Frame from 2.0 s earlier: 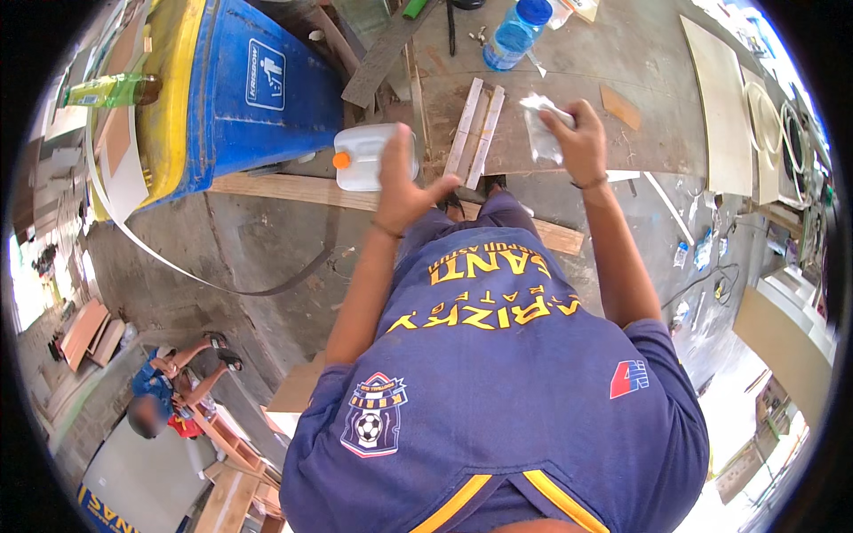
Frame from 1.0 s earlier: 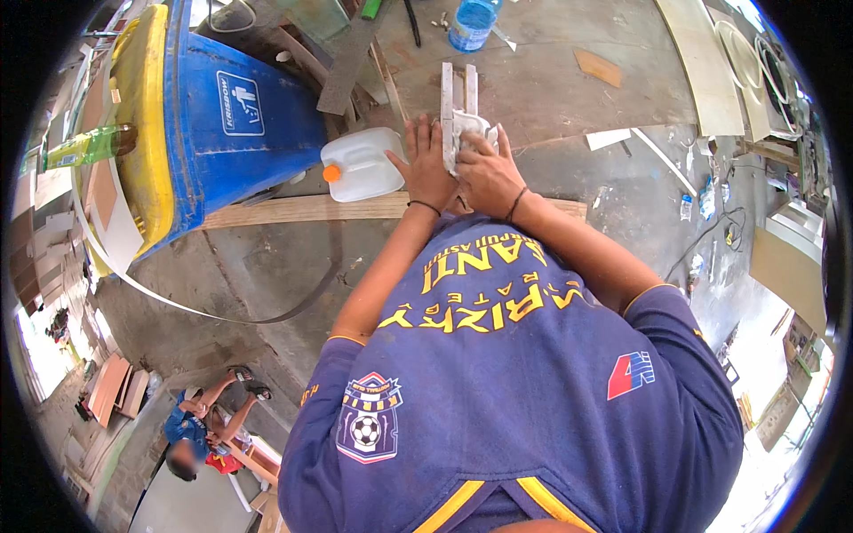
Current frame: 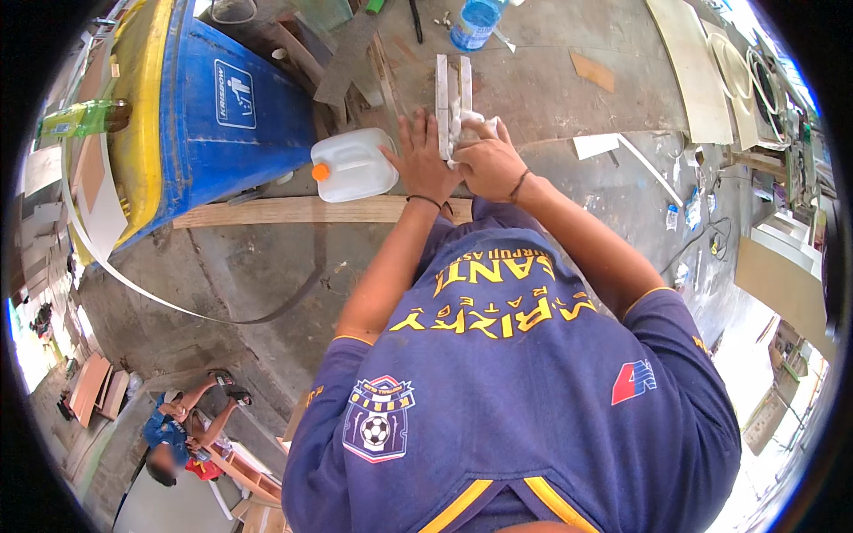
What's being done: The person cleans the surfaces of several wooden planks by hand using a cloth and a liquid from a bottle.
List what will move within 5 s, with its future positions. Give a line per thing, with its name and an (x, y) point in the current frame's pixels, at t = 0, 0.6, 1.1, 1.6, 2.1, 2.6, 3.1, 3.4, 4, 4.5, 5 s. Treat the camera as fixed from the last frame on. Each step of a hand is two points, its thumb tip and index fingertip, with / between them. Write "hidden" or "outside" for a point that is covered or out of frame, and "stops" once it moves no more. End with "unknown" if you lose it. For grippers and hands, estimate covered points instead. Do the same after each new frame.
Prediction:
bundle of short white wooden planks: (453, 107) (446, 109) (451, 108) (445, 106) (445, 104) (439, 101) (452, 96) (451, 97) (445, 98) (447, 94) (446, 89)
white cloth rag: (475, 127) (515, 112) (465, 106) (457, 74) (467, 102) (459, 81) (477, 169) (526, 136) (537, 119) (484, 125) (479, 109)
left hand: (458, 155)/(428, 116) (476, 165)/(428, 118) (477, 167)/(429, 117) (474, 162)/(428, 118) (470, 164)/(428, 121) (471, 158)/(424, 119) (465, 147)/(428, 108) (471, 155)/(435, 109) (446, 120)/(422, 109) (439, 104)/(436, 102) (438, 95)/(433, 96)
right hand: (460, 168)/(462, 160) (508, 84)/(506, 87) (462, 135)/(456, 121) (454, 110)/(445, 96) (461, 143)/(453, 133) (455, 121)/(446, 113) (488, 147)/(484, 152) (543, 105)/(521, 106) (539, 121)/(542, 100) (476, 151)/(470, 116) (466, 126)/(460, 111)

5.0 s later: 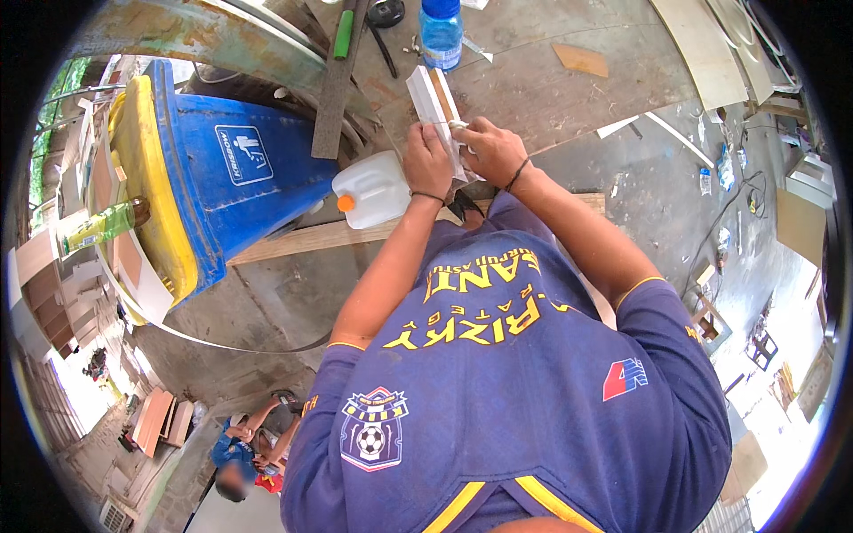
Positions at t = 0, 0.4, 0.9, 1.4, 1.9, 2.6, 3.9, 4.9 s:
white cloth rag: (462, 144) (463, 134) (468, 134) (480, 160) (537, 129) (523, 122) stops
blue plastic bottle with blue cap: (441, 32) (441, 32) (441, 32) (441, 32) (441, 32) (433, 28) (534, 178) (521, 40)
left hand: (430, 126)/(427, 125) (436, 120)/(432, 125) (441, 122)/(435, 127) (443, 119)/(436, 127) (417, 124)/(417, 127) (421, 125)/(425, 130) (416, 125)/(419, 127) (410, 115)/(403, 108)
right hand: (465, 150)/(456, 135) (465, 138)/(457, 125) (466, 137)/(456, 122) (479, 170)/(476, 163) (522, 118)/(523, 113) (422, 48)/(433, 0) (489, 173)/(515, 164) (515, 54)/(522, 13)

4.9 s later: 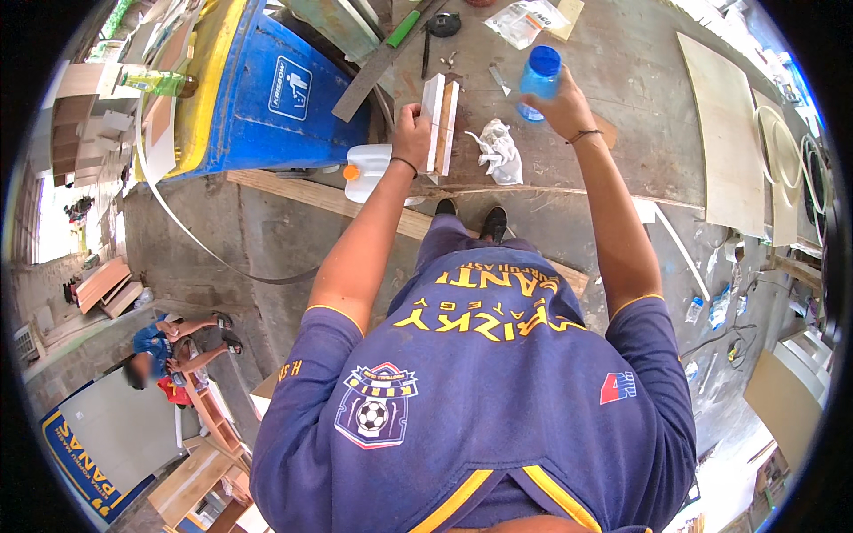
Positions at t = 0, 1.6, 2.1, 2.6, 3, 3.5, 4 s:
white cloth rag: (498, 151) (453, 134) (448, 147) (442, 158) hidden hidden hidden
left hand: (422, 114)/(421, 108) (436, 108)/(440, 116) stops
right hand: (525, 93)/(549, 62) (456, 133)/(453, 130) (453, 147)/(450, 138) (449, 161)/(444, 150) (452, 126)/(447, 118) (452, 135)/(448, 127) (455, 118)/(452, 110)

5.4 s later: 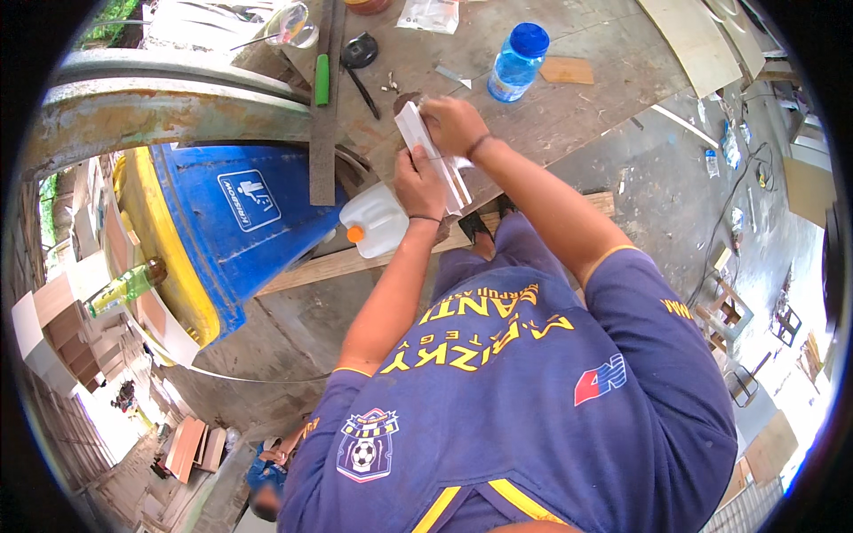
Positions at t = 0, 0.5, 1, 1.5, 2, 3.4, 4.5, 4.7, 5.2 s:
white cloth rag: (460, 161) (455, 155) (455, 167) (454, 179) (443, 151) (478, 229) (488, 238) (461, 200) (460, 220)
right hand: (428, 124)/(427, 122) (423, 115)/(424, 114) (438, 147)/(436, 144) (431, 133)/(427, 132) (415, 115)/(414, 114) (465, 198)/(464, 197) (481, 226)/(476, 217) (464, 208)/(457, 196) (464, 216)/(459, 208)

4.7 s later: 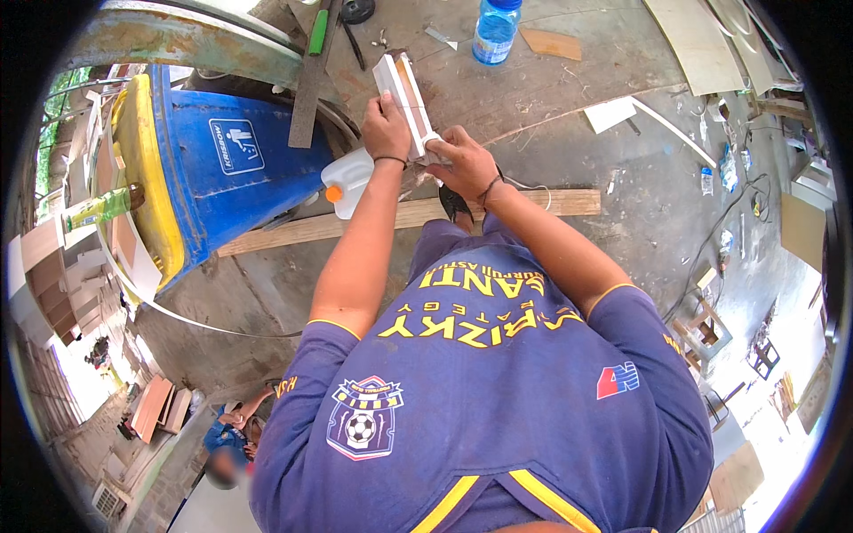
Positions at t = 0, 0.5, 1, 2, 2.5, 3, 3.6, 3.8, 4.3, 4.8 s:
bundle of short white wooden planks: (407, 107) (407, 106) (399, 111) (379, 107) (398, 123) (395, 129) (411, 127) (401, 131) stops
white cloth rag: (435, 155) (432, 176) (429, 198) (478, 118) (510, 113) (519, 77) (497, 102) (465, 92) (486, 89) (477, 68)
left hand: (388, 93)/(387, 101) (388, 93)/(389, 102) (375, 101)/(378, 106) (360, 106)/(366, 91) (402, 114)/(376, 113) (369, 123)/(399, 99) (373, 116)/(395, 108) (362, 124)/(400, 106) (362, 116)/(397, 109) (366, 118)/(402, 106)
right hand: (436, 163)/(430, 149) (437, 173)/(433, 164) (425, 159)/(429, 172) (492, 101)/(508, 100) (530, 74)/(527, 70) (539, 62)/(534, 51) (496, 87)/(495, 81) (500, 72)/(488, 61) (537, 84)/(530, 83) (500, 45)/(508, 11)

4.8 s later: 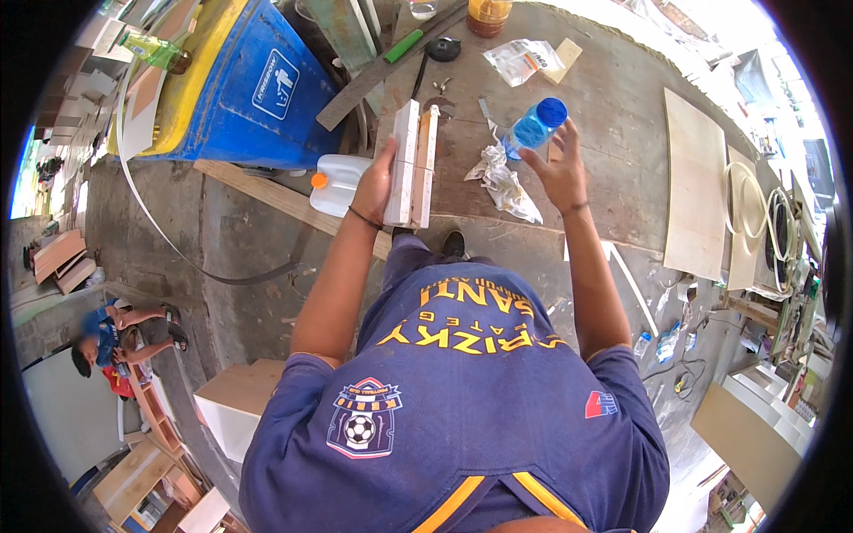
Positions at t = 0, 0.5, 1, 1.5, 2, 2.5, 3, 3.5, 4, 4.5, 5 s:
white cloth rag: (504, 183) (504, 183) (504, 183) (504, 183) (504, 183) (504, 183) (504, 183) (576, 190) (467, 172) (466, 189) (471, 180)
blue plastic bottle with blue cap: (533, 128) (496, 173) (494, 219) (496, 214) (490, 209) (552, 101) (551, 116) stops
left hand: (390, 138)/(422, 147) (394, 143)/(416, 151) (403, 150)/(417, 152) (402, 146)/(412, 156) (404, 152)/(403, 161) (409, 148)/(401, 156) (395, 145)/(394, 152) (396, 142)/(394, 153) (407, 143)/(404, 154) stops
right hand: (527, 147)/(553, 125) (480, 183)/(499, 147) (455, 207)/(483, 195) (460, 200)/(491, 192) (456, 194)/(486, 181) (531, 95)/(566, 86) (544, 188)/(552, 174) (535, 169)/(537, 162) (425, 156)/(431, 154) (427, 148)/(433, 151) (435, 133)/(441, 138)

